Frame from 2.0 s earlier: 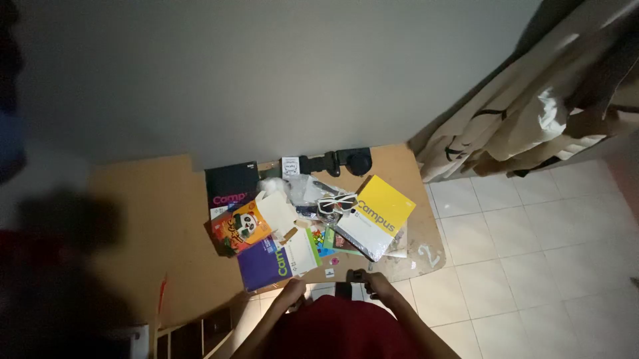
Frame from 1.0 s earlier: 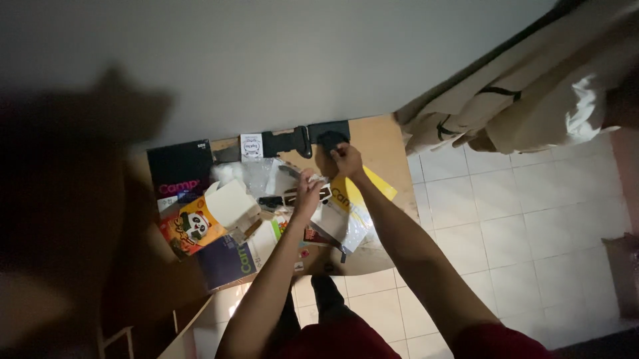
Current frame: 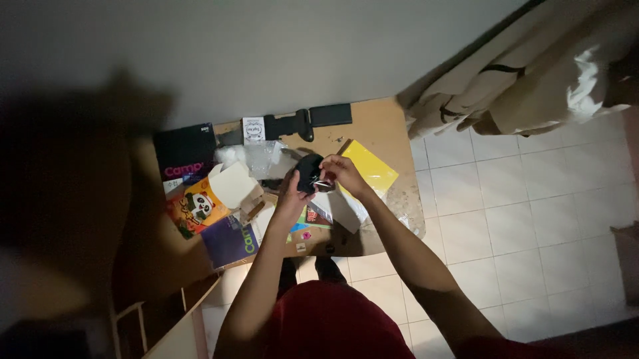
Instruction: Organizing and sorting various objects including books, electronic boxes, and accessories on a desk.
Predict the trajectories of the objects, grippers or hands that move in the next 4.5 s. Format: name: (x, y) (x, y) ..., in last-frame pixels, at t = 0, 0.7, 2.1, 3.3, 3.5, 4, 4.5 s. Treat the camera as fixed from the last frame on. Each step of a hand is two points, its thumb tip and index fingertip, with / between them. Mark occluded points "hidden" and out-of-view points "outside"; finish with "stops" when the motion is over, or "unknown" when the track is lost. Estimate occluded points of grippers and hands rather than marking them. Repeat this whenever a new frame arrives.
round black zip case: (309, 173) (305, 179) (296, 196) (288, 217) (292, 216) (290, 220) (285, 223)
white-framed sunglasses: (321, 182) hidden (310, 178) (314, 181) (314, 181) (314, 181) (303, 187)
left hand: (296, 173)/(305, 171) (290, 175)/(299, 174) (281, 188)/(291, 197) (273, 205)/(283, 211) (279, 205)/(285, 214) (279, 209)/(287, 224) (272, 209)/(283, 218)
right hand: (325, 164)/(322, 168) (318, 189)/(316, 184) (340, 170)/(344, 168) (334, 159)/(336, 138) (336, 161)/(337, 140) (333, 141)/(338, 133) (319, 187)/(319, 183)

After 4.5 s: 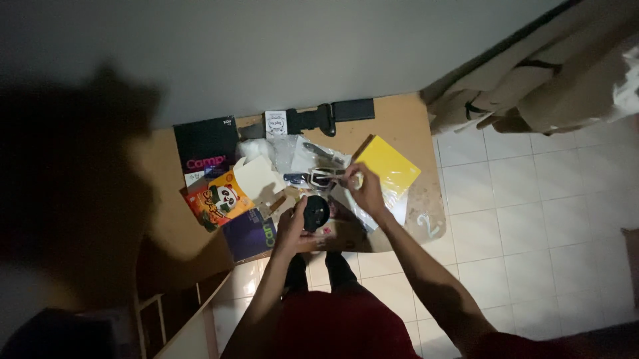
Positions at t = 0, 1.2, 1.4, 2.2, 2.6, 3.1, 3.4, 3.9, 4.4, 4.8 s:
round black zip case: (315, 212) (316, 205) (314, 196) (306, 172) (301, 170) (297, 178) (299, 184) (299, 189) (293, 199) (302, 215)
left hand: (302, 198)/(310, 208) (306, 177)/(302, 202) (300, 183)/(305, 194) (304, 167)/(306, 168) (297, 161)/(299, 166) (293, 168)/(292, 178) (295, 178)/(281, 168) (298, 181)/(289, 167) (295, 179)/(292, 173) (309, 199)/(308, 190)
right hand: (347, 179)/(348, 175) (320, 225)/(324, 183) (322, 218)/(328, 175) (311, 200)/(320, 184) (312, 196)/(313, 190) (319, 195)/(321, 191) (321, 197)/(323, 193) (324, 202)/(326, 198) (317, 210)/(320, 208) (325, 196)/(327, 193)

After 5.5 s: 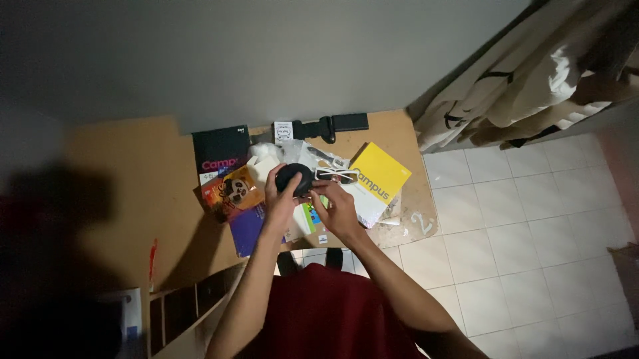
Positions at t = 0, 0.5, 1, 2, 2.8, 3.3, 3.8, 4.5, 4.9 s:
round black zip case: (295, 179) (294, 192) (298, 204) (359, 123) (350, 125) stops
white-framed sunglasses: (335, 175) (335, 175) (335, 175) (335, 175) (335, 175) (323, 174) (343, 153) stops
orange panda cardboard box: (237, 190) (237, 190) (237, 190) (237, 190) (237, 190) (241, 201) (240, 210) (264, 221) (271, 216)
left hand: (296, 176)/(286, 164) (296, 191)/(293, 176) (300, 206)/(302, 191) (312, 235)/(299, 215) (263, 215)/(255, 201) (243, 231)/(221, 189) (253, 235)/(208, 212) (281, 243)/(245, 228) (283, 241)/(244, 218)
right hand: (313, 194)/(316, 190) (319, 188)/(322, 185) (320, 191)/(318, 188) (363, 122)/(365, 125) (352, 165)/(352, 159) (336, 185)/(338, 184) (349, 162)/(352, 157) (338, 179)/(344, 182) (342, 165)/(344, 169)

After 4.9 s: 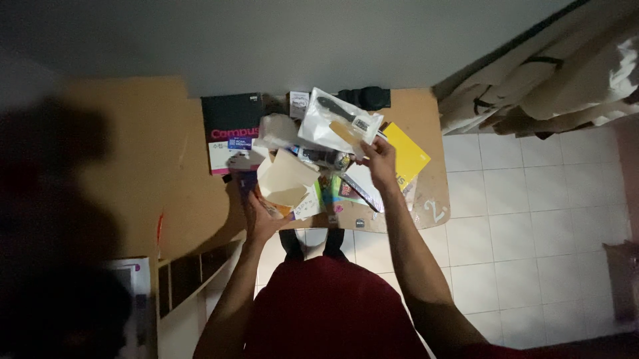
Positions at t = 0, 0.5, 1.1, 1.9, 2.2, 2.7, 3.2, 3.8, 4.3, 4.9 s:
orange panda cardboard box: (282, 187) (291, 188) (290, 186) (280, 183) (282, 185) (282, 186) (288, 180) (288, 174) (273, 184) (276, 182)
flat white plastic package with dark print: (338, 122) (311, 173) (297, 175) (277, 186) (278, 186) hidden hidden hidden hidden hidden
translucent plastic bag: (309, 128) (309, 128) (309, 128) (308, 124) (310, 116) (286, 161) (279, 167) (269, 175) stops
left hand: (292, 214)/(253, 186) (292, 215)/(258, 180) (291, 214)/(258, 179) (281, 214)/(246, 181) (283, 213)/(245, 184) (289, 205)/(253, 172) (288, 206)/(256, 169) (291, 205)/(254, 172) (276, 211)/(233, 181) (274, 199)/(228, 168)
right hand: (363, 142)/(364, 146) (336, 183)/(340, 176) (312, 179)/(313, 176) (307, 148)/(320, 116) (316, 129)/(318, 120) (299, 171)/(299, 159) (281, 182)/(283, 168) (272, 178)/(273, 174) (287, 109)/(284, 112) (285, 104)/(289, 107)

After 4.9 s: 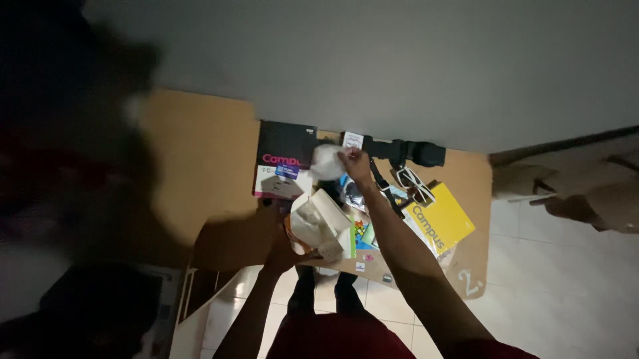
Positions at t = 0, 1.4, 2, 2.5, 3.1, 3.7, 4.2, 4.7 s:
orange panda cardboard box: (316, 227) (329, 232) (314, 221) (311, 225) (310, 226) (318, 228) (320, 236) (323, 229)
crumpled white plastic wrap: (329, 162) (322, 229) (308, 221) (303, 228) (303, 228) hidden hidden hidden
small dark printed plastic packet: (353, 196) (353, 196) (353, 196) (354, 190) (355, 166) (328, 227) (325, 241) (323, 229)
left hand: (312, 245)/(276, 205) (324, 261)/(300, 217) (316, 252)/(288, 220) (312, 250)/(279, 219) (308, 255)/(283, 220) (321, 257)/(293, 213) (329, 256)/(303, 212) (326, 257)/(300, 212)
right hand: (340, 153)/(343, 156) (330, 245)/(319, 238) (341, 210)/(333, 209) (358, 208)/(361, 179) (367, 164)/(363, 163) (344, 229)/(337, 213) (315, 228)/(317, 222) (332, 231)/(336, 220)

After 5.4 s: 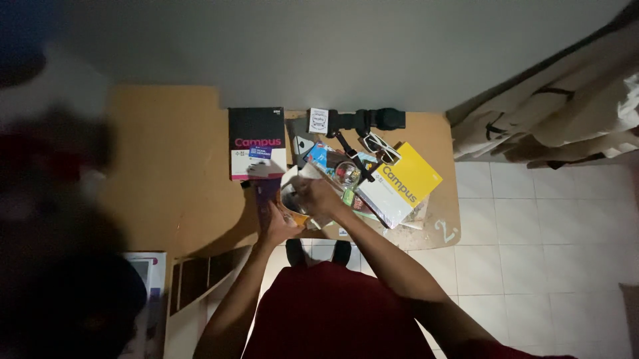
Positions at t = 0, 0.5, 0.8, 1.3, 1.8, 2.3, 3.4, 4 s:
small clear plastic wrapper: (346, 173) (346, 169) (347, 170) (344, 166) (299, 187) (288, 198) (280, 202) hidden
roll of tape: (346, 173) (346, 173) (346, 173) (346, 173) (346, 173) (346, 173) (337, 161) (310, 168)
left hand: (305, 225)/(271, 192) (298, 217)/(260, 200) (296, 218)/(264, 203) (300, 218)/(271, 193) (303, 218)/(267, 197) (305, 213)/(284, 189) (298, 221)/(279, 196) (297, 210)/(268, 186)
right hand: (296, 200)/(299, 193) (338, 183)/(342, 172) (339, 187)/(344, 173) (361, 170)/(360, 170) (305, 197)/(303, 187) (291, 214)/(291, 201) (333, 184)/(333, 176) (324, 184)/(323, 190)

